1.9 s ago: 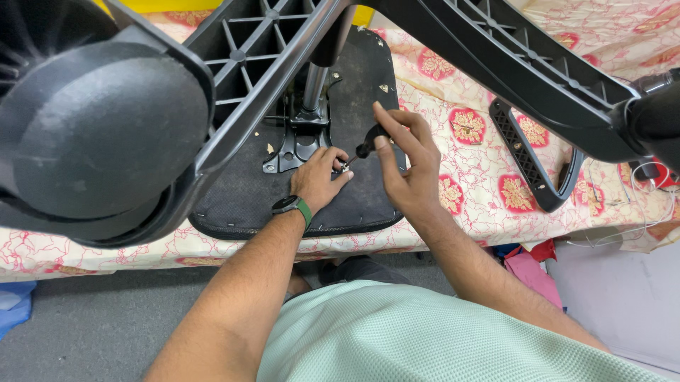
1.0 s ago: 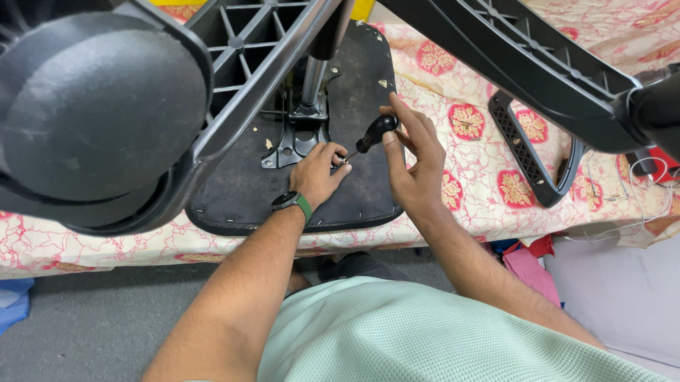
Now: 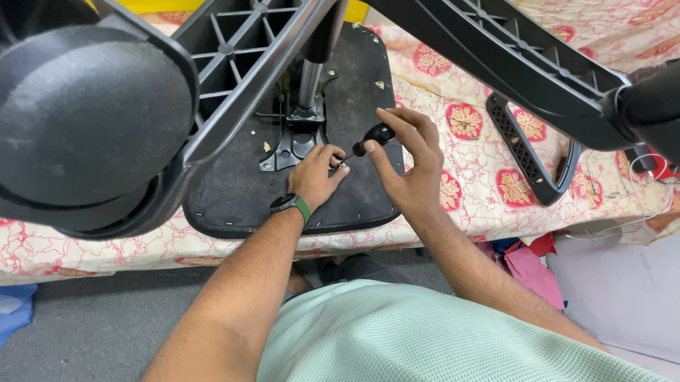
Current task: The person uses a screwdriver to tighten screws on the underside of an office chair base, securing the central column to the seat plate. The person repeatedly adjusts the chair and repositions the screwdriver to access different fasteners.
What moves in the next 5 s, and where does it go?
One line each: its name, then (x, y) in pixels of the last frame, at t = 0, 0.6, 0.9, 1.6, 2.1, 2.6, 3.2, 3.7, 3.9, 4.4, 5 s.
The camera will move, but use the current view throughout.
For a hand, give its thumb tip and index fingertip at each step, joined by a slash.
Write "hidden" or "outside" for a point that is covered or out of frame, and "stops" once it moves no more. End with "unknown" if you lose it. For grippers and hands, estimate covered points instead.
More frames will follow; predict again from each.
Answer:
large black-handled screwdriver: (368, 143) (367, 145) (370, 145) (390, 141) (385, 161) (376, 174) (372, 168) (356, 159) (365, 158) (384, 147) (374, 155)
small metal screw: (341, 163) (341, 165) (340, 163) (331, 154) (332, 151) (330, 157) (335, 157) (337, 160) (342, 158) (360, 146) (359, 164)
left hand: (347, 172)/(341, 157) (346, 174)/(342, 161) (343, 169)/(339, 161) (327, 153)/(330, 152) (326, 149)/(328, 155) (327, 154)/(331, 151) (330, 153)/(332, 152) (333, 155)/(332, 154) (330, 150)/(332, 156) (290, 158)/(288, 158) (262, 164)/(258, 155)
right hand: (372, 146)/(381, 114) (372, 142)/(376, 115) (380, 136)/(384, 111) (431, 140)/(425, 140) (399, 168)/(388, 164) (387, 190)/(374, 178) (362, 170)/(356, 175) (341, 165)/(338, 169) (351, 164)/(347, 168) (368, 154)/(366, 154) (359, 163)/(357, 162)

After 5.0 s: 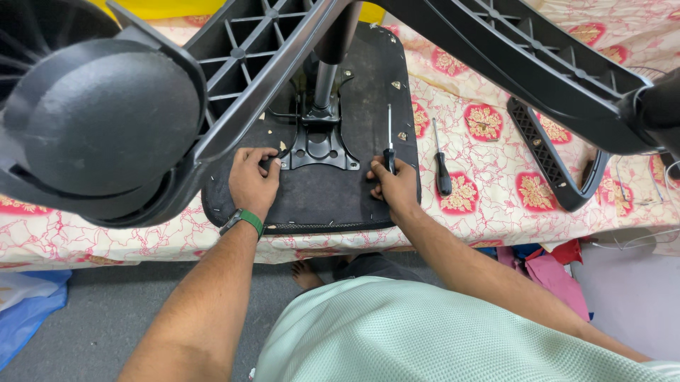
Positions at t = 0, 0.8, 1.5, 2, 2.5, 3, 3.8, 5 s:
large black-handled screwdriver: (389, 156) (385, 160) (389, 163) (449, 151) (491, 149) (505, 142) (502, 143) (403, 154)
small metal screw: (374, 164) hidden hidden (429, 163) (469, 158) (481, 151) (478, 147) hidden
left hand: (278, 163)/(275, 154) (281, 164)/(275, 153) (280, 160)/(273, 152) (324, 143)/(315, 133) (446, 166)/(444, 157) (458, 176)/(451, 160) (472, 151)/(466, 137) (311, 158)/(310, 149)
right hand: (374, 163)/(373, 162) (367, 173)/(383, 175) (381, 175)/(387, 172) (430, 157)/(432, 161) (477, 156)/(473, 158) (488, 147)/(487, 150) (485, 150)/(487, 152) (389, 157)/(386, 168)

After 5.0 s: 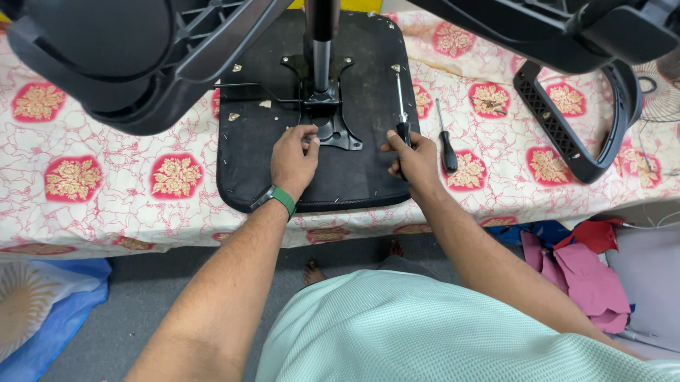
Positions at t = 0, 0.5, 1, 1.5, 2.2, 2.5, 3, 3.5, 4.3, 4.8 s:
large black-handled screwdriver: (404, 129) (353, 144) (338, 99) (310, 97) (304, 96) (299, 95) (299, 93) (297, 92) stops
left hand: (316, 140)/(315, 131) (297, 161)/(286, 137) (298, 164)/(287, 138) (297, 165)/(287, 140) (295, 160)/(283, 137) (295, 156)/(284, 135) (295, 149)/(284, 136) stops
right hand: (391, 133)/(389, 145) (357, 152)/(355, 142) (328, 105)/(335, 74) (301, 108)/(302, 75) (296, 109)/(289, 62) (292, 106)/(285, 58) (292, 104)/(286, 57) (293, 101)/(290, 57) (294, 100)/(293, 57) (295, 97)/(292, 50)

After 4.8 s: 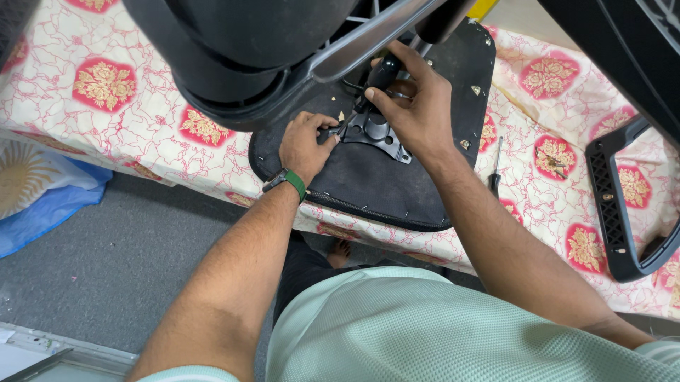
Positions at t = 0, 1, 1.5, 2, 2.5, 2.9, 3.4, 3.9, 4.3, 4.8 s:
large black-handled screwdriver: (375, 83) (355, 97) (352, 98) (347, 105) (349, 103) (356, 106) (359, 106) (364, 101) (367, 99) (365, 95)
black five-leg chair base with casters: (388, 23) (388, 23) (388, 23) (388, 23) (388, 23) (388, 23) (403, 20) (388, 3) (374, 1) outside
left hand: (338, 140)/(336, 126) (338, 139)/(337, 129) (345, 128)/(338, 121) (355, 121)/(348, 104) (364, 118)/(353, 101) (372, 114)/(357, 95) (379, 117)/(365, 93) (383, 113)/(370, 90) (387, 110)/(371, 86) (384, 106)/(371, 85)
right hand: (370, 93)/(388, 40) (346, 93)/(354, 64) (351, 98)/(345, 70) (350, 106)/(341, 81) (356, 96)/(349, 76) (353, 95)/(356, 71) (477, 42)/(402, 40) outside outside outside

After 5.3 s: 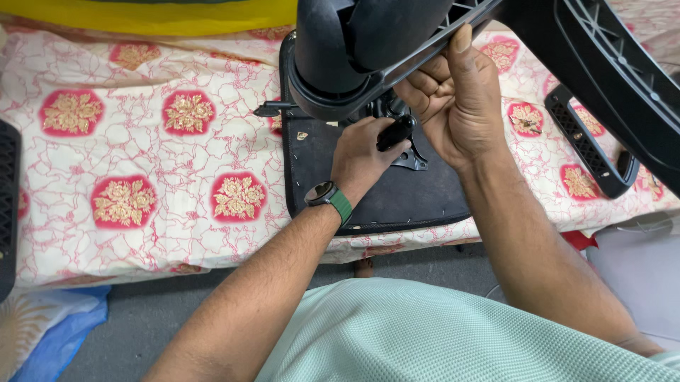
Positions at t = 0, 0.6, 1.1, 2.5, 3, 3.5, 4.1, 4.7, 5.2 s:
black five-leg chair base with casters: (467, 16) (503, 8) outside (579, 42) stops
left hand: (411, 146)/(399, 131) (413, 158)/(404, 139) (411, 155)/(402, 134) (392, 151)/(384, 137) (383, 156)/(391, 133) (395, 154)/(394, 130) (397, 153)/(393, 137) (396, 159)/(394, 134) (395, 160)/(393, 140)
right hand: (469, 31)/(434, 70) (463, 33)/(413, 42) (464, 39)/(408, 44) (387, 129)/(398, 108) (400, 140)/(402, 115) (411, 135)/(413, 101) (400, 134)/(408, 109) (406, 140)/(412, 101) (397, 146)/(406, 106)

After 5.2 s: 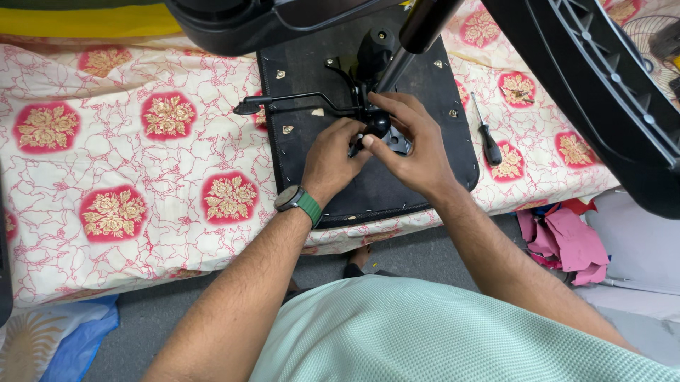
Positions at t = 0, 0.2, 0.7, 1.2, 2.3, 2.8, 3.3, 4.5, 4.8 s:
large black-handled screwdriver: (374, 127) (374, 129) (374, 127) (378, 133) (384, 134) (384, 137) (384, 138) (389, 136) (390, 139)
left hand: (372, 150)/(368, 130) (377, 152)/(371, 130) (375, 155)/(368, 126) (355, 172)/(353, 150) (357, 175)/(358, 152) stops
right hand: (368, 139)/(373, 97) (367, 132)/(378, 96) (375, 135)/(380, 83) (384, 126)/(373, 87) (384, 134)/(400, 135) (382, 134)/(384, 122) (379, 133)/(389, 126) (387, 140)/(394, 115) (392, 147)/(395, 134)

